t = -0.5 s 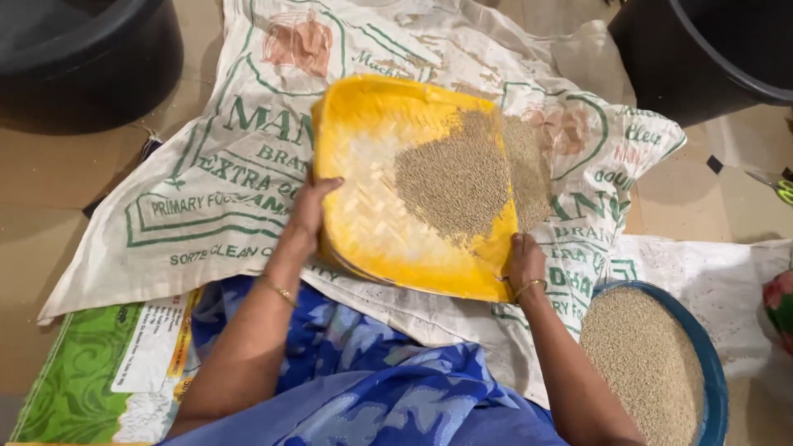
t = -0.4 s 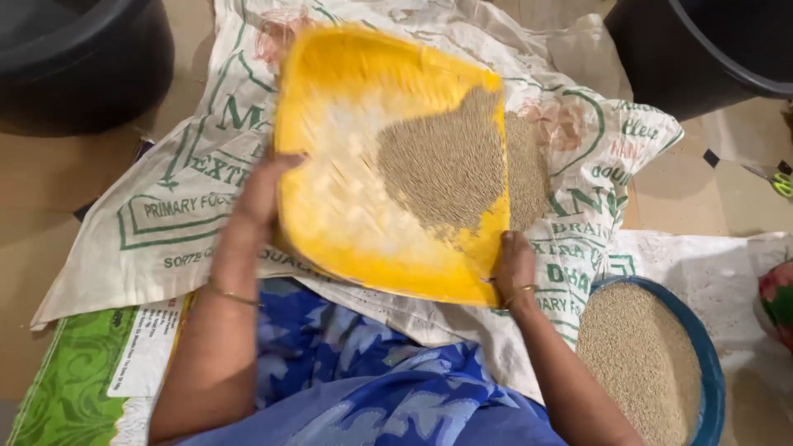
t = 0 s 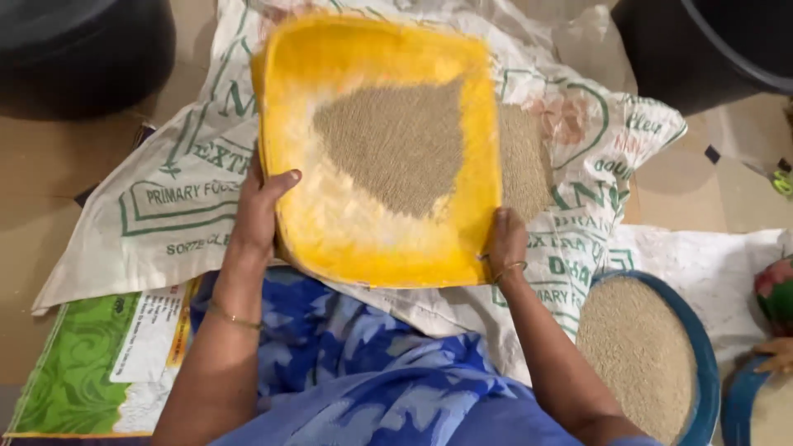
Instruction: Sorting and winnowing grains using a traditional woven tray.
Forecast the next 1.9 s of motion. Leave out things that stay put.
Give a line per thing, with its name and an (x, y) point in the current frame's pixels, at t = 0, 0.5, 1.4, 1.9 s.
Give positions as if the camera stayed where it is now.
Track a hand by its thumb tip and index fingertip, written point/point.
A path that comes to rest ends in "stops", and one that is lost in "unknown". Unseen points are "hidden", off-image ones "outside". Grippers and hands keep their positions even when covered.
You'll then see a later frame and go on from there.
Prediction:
yellow woven winnowing tray: (379, 154) (401, 173) (441, 123) (378, 159)
left hand: (296, 177)/(284, 134) (323, 168)/(323, 148) (365, 126)/(349, 76) (302, 150)/(307, 125)
right hand: (500, 213)/(497, 225) (518, 211)/(516, 222) (540, 200)/(529, 213) (490, 226)/(487, 233)

